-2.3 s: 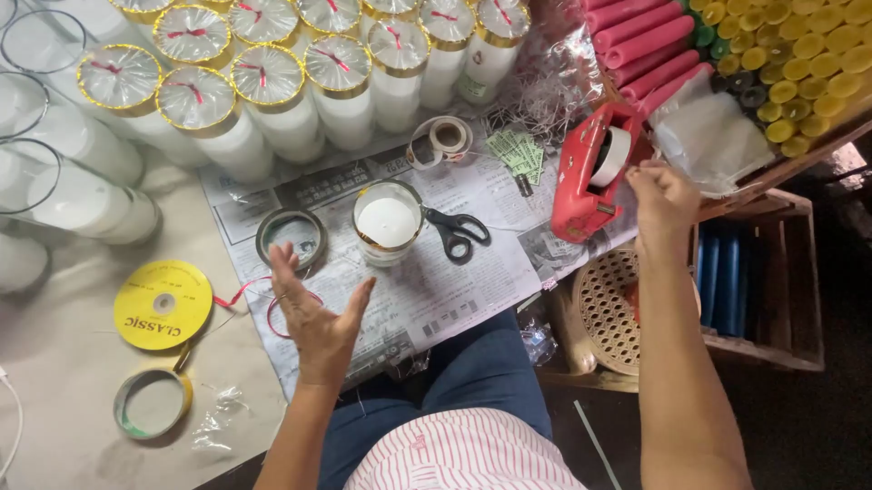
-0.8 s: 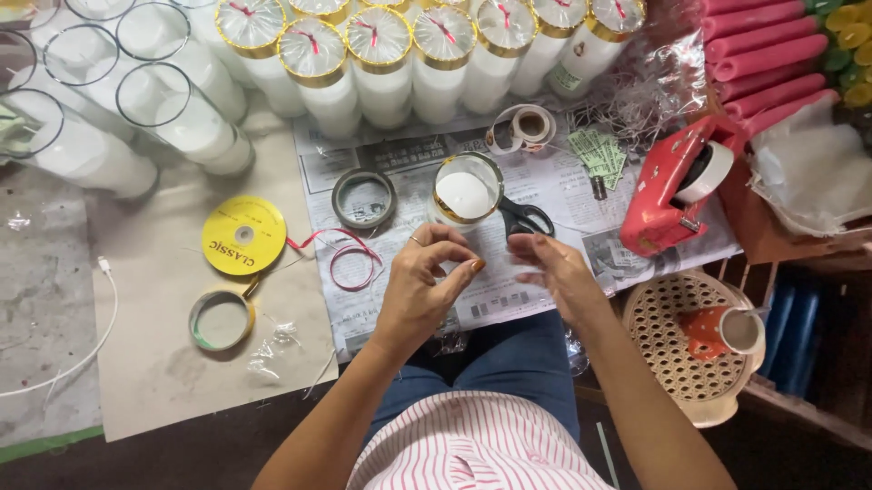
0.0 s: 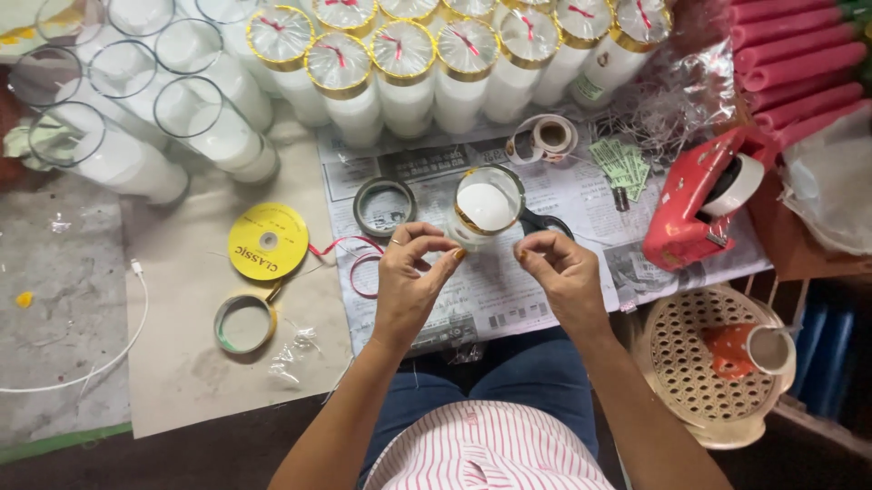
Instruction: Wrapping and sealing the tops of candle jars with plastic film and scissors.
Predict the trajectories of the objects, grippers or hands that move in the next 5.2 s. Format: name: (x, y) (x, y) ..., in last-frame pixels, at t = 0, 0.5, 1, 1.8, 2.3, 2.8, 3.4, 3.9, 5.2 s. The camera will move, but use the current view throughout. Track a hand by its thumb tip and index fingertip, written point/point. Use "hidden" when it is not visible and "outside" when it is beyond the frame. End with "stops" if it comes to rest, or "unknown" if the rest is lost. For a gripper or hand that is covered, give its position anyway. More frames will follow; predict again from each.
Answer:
strip of clear tape: (489, 252) (488, 239) (485, 225) (486, 224) (485, 232) hidden hidden hidden hidden
strip of clear tape: hidden hidden hidden hidden hidden hidden (719, 220) (702, 263) (503, 251)
left hand: (462, 252)/(458, 247) (460, 233)/(455, 232) (463, 221)/(457, 217) (451, 204)/(444, 201) (480, 225)/(481, 228) (488, 225)/(465, 235) (506, 227)/(488, 216) (466, 243)/(457, 203) (486, 262)/(483, 264)
right hand: (517, 253)/(520, 247) (519, 238)/(523, 237) (514, 222)/(521, 214) (527, 220)/(530, 211) (489, 235)/(486, 229) (559, 224)/(565, 202) (722, 219)/(719, 225) (703, 271)/(702, 271) (530, 232)/(520, 240)

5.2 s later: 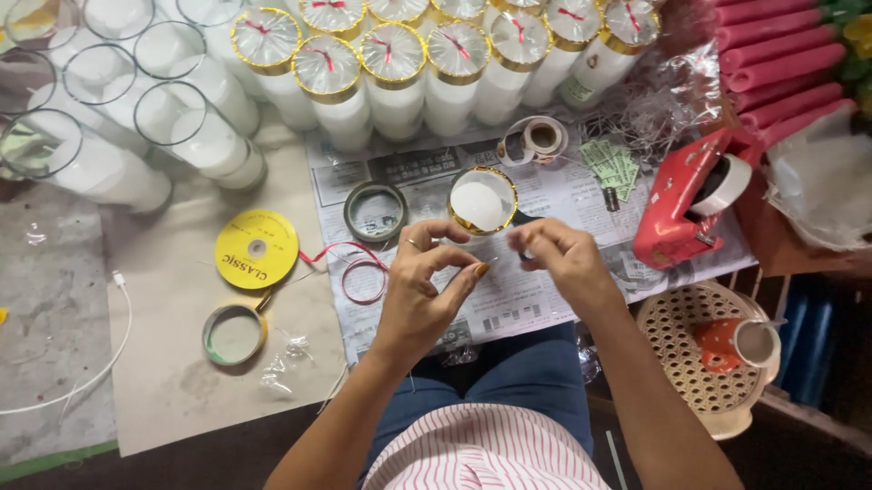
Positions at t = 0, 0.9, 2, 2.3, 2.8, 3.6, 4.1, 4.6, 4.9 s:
strip of clear tape: (499, 255) (489, 246) (482, 223) (485, 233) (478, 233) hidden hidden hidden hidden
strip of clear tape: hidden hidden hidden hidden hidden (709, 219) (693, 265) (624, 271) (576, 260)
left hand: (483, 267)/(480, 269) (465, 244)/(458, 241) (453, 212)/(447, 210) (466, 242)/(471, 239) (471, 223)/(465, 232) (499, 245)/(480, 224) (442, 243)/(434, 234) (493, 263)/(454, 166) (517, 249)/(451, 178)
right hand: (526, 236)/(516, 244) (514, 244)/(517, 240) (514, 220)/(523, 211) (503, 244)/(501, 241) (485, 231)/(489, 231) (711, 218)/(710, 226) (693, 273)/(692, 276) (635, 267)/(636, 268) (588, 267)/(576, 266)

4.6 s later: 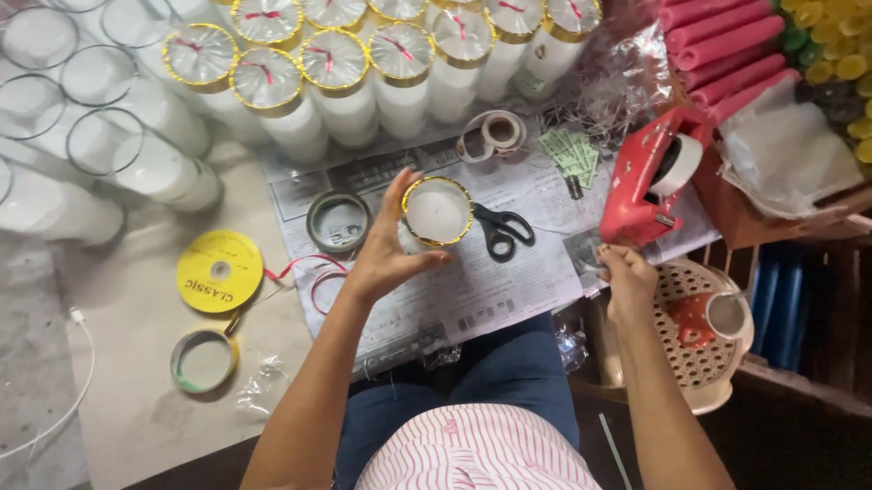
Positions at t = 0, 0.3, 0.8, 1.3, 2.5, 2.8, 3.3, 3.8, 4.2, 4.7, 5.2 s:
strip of clear tape: (591, 255) (534, 250) (453, 269) (450, 272) (444, 232) (448, 233) (445, 235) (442, 238) hidden hidden hidden
left hand: (453, 261)/(405, 167) (477, 244)/(403, 179) (446, 286)/(427, 262) (435, 275)/(433, 276) (424, 232)/(417, 227) (425, 232)/(413, 226) (408, 216)/(401, 216) (432, 233)/(441, 232) (437, 233)/(431, 244) (387, 278)/(387, 258) (348, 308)/(349, 292)
right hand: (601, 250)/(602, 250) (546, 256)/(535, 256) (469, 261)/(468, 283) (528, 283)/(467, 253) (472, 232)/(475, 230) (475, 229)/(485, 220) (483, 223)/(485, 219) (446, 241)/(441, 234) (448, 242)/(453, 240) (787, 132)/(790, 124) (768, 154)/(762, 147)

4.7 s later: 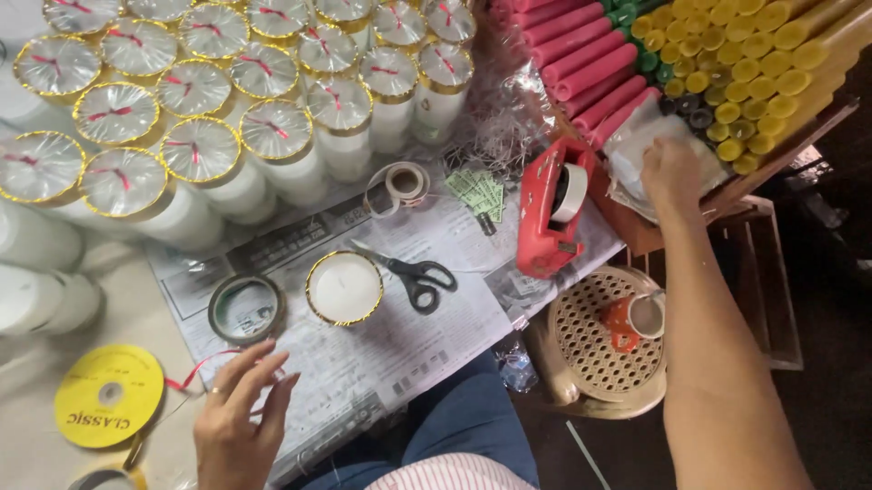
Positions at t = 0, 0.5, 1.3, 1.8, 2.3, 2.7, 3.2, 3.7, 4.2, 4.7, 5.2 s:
clear plastic film bag: (654, 152) (651, 153) (750, 75) (635, 189) (467, 354) (434, 366) (368, 402) (361, 410) (371, 375) (312, 383) (368, 381)
left hand: (291, 377)/(285, 357) (264, 407)/(261, 391) (262, 404)/(259, 392) (404, 369)/(361, 292) (371, 338)/(373, 305) (312, 374)/(318, 384) (360, 394)/(351, 425) (349, 425)/(339, 437) (346, 449)/(325, 459) (256, 411)/(255, 406) (389, 433)/(361, 440)
right hand: (654, 148)/(655, 139) (647, 163)/(641, 158) (807, 0)/(799, 38) (419, 287)/(453, 282) (436, 315)/(456, 305) (487, 303)/(497, 317) (361, 413)/(362, 412) (376, 427)/(377, 401) (394, 363)/(382, 360) (364, 429)/(370, 407) (407, 349)/(390, 341)

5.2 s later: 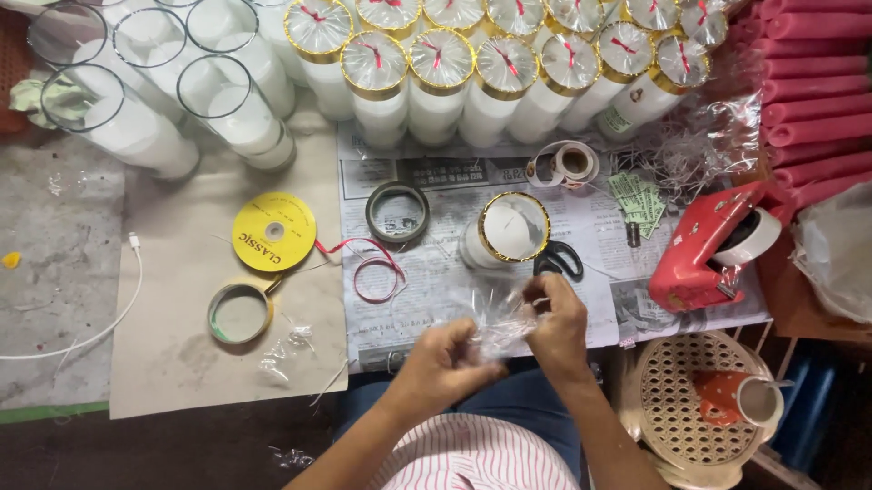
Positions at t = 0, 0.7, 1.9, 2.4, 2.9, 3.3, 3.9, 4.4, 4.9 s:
white candle in glass jar with gold rim: (507, 231) (507, 231) (537, 269) (508, 250) (497, 243) (497, 243) (497, 243) (501, 243) (505, 244)
clear plastic film bag: (496, 320) (470, 316) (474, 275) (470, 259) (480, 261) (502, 212) (505, 209) (483, 185) (504, 255)
left hand: (505, 371)/(480, 364) (424, 321)/(447, 320) (476, 280)/(479, 248) (469, 263)/(486, 213) (447, 247)/(447, 226) (456, 202)/(448, 169) (445, 256)/(485, 196) (548, 255)/(522, 250) (535, 161)/(526, 197)
right hand: (535, 310)/(525, 296) (497, 329)/(502, 302) (554, 289)/(609, 247) (476, 267)/(514, 203) (507, 251)/(507, 242) (566, 211)/(564, 202) (561, 238)/(546, 202) (612, 143)/(611, 130) (519, 323)/(549, 263)

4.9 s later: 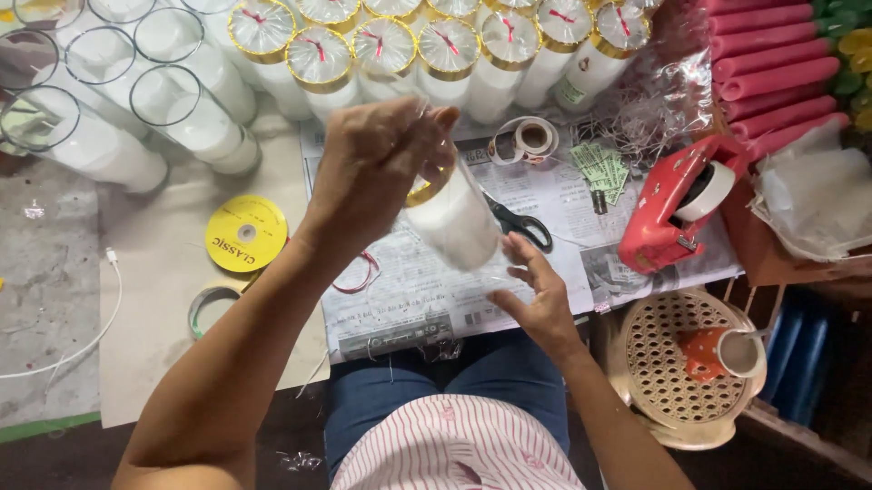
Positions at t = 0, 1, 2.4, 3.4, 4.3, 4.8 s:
white candle in glass jar with gold rim: (447, 211) (439, 248) (448, 245) (448, 249) (446, 248) (449, 233)
clear plastic film bag: (454, 225) (419, 249) (447, 245) (445, 248) (437, 249) (442, 234)
left hand: (453, 124)/(449, 159) (315, 230)/(325, 251) (414, 241)/(406, 243) (407, 251)/(398, 248) (401, 256)/(418, 241) (404, 267)/(416, 223)
right hand: (485, 293)/(510, 233) (520, 237)/(513, 233) (531, 224)/(532, 223) (489, 240)/(494, 239) (510, 225)/(513, 236) (724, 226)/(719, 232)

